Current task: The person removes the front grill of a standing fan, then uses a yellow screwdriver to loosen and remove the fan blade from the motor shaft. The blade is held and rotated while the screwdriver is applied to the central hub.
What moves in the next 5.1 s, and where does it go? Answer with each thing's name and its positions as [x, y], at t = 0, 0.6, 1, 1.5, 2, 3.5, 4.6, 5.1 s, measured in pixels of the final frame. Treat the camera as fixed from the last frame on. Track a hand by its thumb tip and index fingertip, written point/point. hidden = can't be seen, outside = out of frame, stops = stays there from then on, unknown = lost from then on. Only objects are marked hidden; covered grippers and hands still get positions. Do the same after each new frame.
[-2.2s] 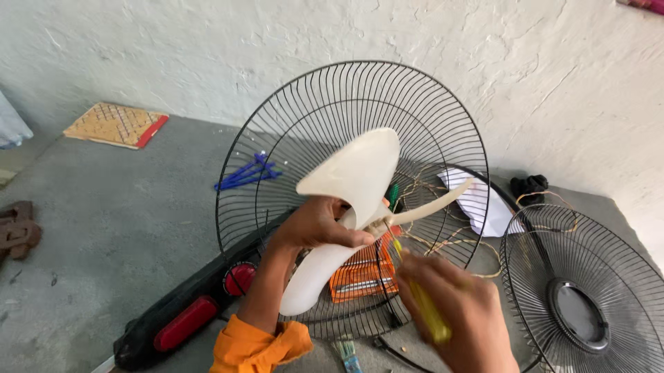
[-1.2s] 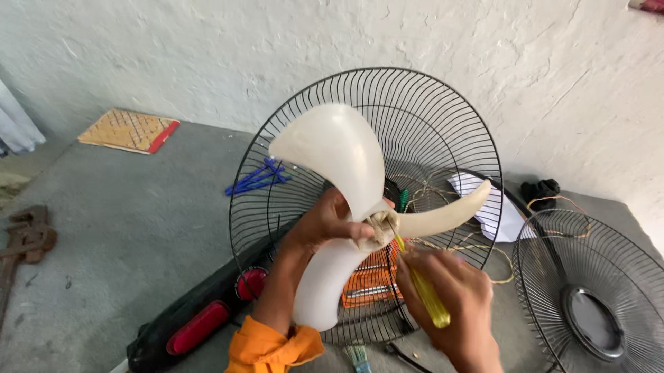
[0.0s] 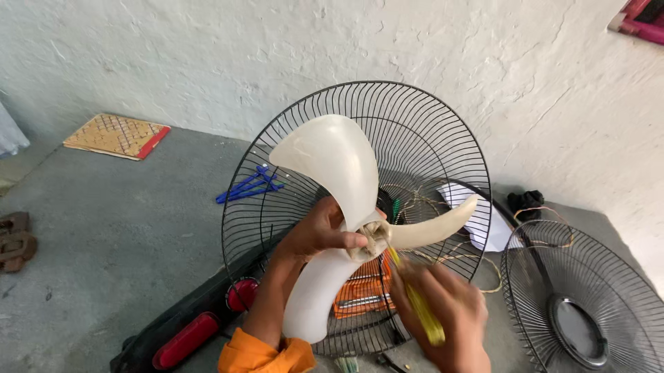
right hand: [394, 280]/[403, 272] [389, 281]/[396, 276] [391, 284]/[397, 281] [393, 282]/[402, 271] [395, 280]/[402, 275] [391, 279]/[401, 278] [394, 293]/[395, 269] [393, 278]/[393, 257]

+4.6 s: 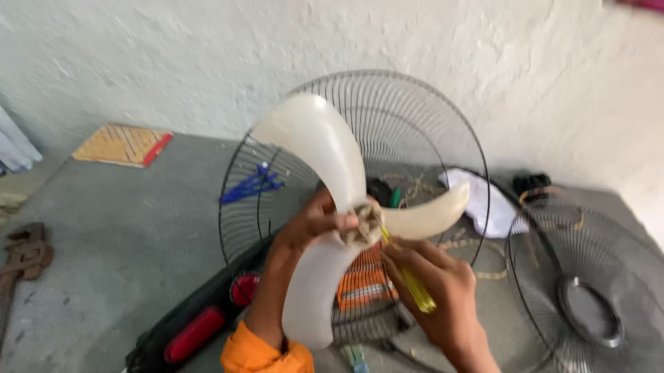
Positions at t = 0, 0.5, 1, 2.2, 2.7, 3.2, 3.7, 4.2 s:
white three-blade fan propeller: [360, 223] [360, 221] [358, 217] [363, 226] [362, 233] [360, 237] [360, 234] [364, 233]
yellow screwdriver: [406, 273] [407, 271] [401, 257] [392, 285] [398, 283] [392, 282] [396, 275] [404, 282]
left hand: [352, 230]/[374, 207] [351, 219]/[365, 201] [354, 196]/[333, 212] [367, 203]/[347, 212] [371, 215]/[353, 213] [369, 221]/[349, 219] stops
right hand: [392, 280]/[390, 255] [391, 265]/[388, 245] [384, 241]/[387, 227] [382, 251]/[381, 243] [385, 250]/[381, 252] [375, 248]/[375, 248] [377, 246]/[376, 253] [387, 243]/[383, 257]

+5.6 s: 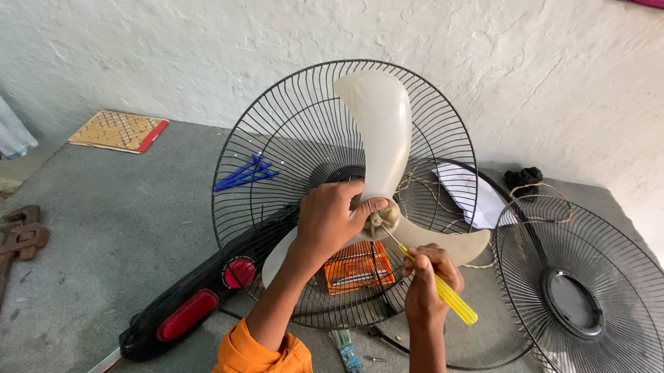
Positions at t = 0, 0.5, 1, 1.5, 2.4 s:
yellow screwdriver: [433, 280] [435, 274] [434, 279] [443, 253] [417, 233]
left hand: [388, 204]/[366, 200] [385, 203]/[369, 198] [385, 201]/[364, 203] [380, 196]/[360, 199] [362, 213]/[349, 201]
right hand: [422, 257]/[413, 255] [433, 257]/[416, 256] [413, 264]/[415, 246] [422, 230]/[421, 225] [399, 230]/[396, 210]

